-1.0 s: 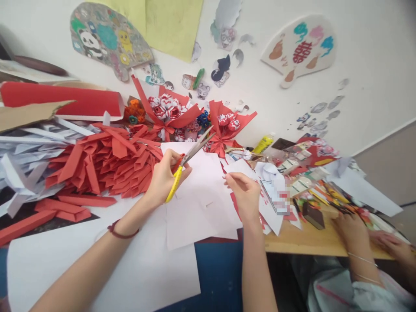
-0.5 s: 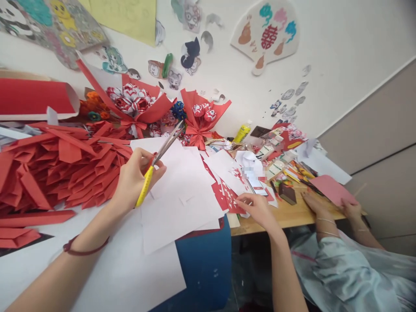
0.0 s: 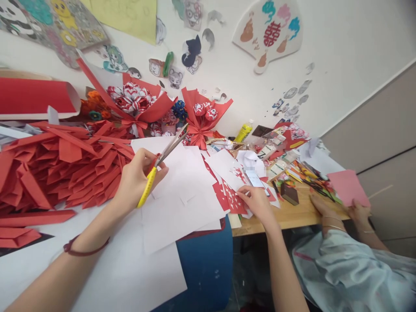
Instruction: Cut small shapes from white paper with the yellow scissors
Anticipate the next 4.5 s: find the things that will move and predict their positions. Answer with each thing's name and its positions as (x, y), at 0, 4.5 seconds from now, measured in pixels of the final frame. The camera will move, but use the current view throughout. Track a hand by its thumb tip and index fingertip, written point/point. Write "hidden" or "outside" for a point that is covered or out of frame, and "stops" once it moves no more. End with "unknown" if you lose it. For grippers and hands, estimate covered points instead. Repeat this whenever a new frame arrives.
left hand: (168, 170)/(157, 165) (157, 173)/(153, 164)

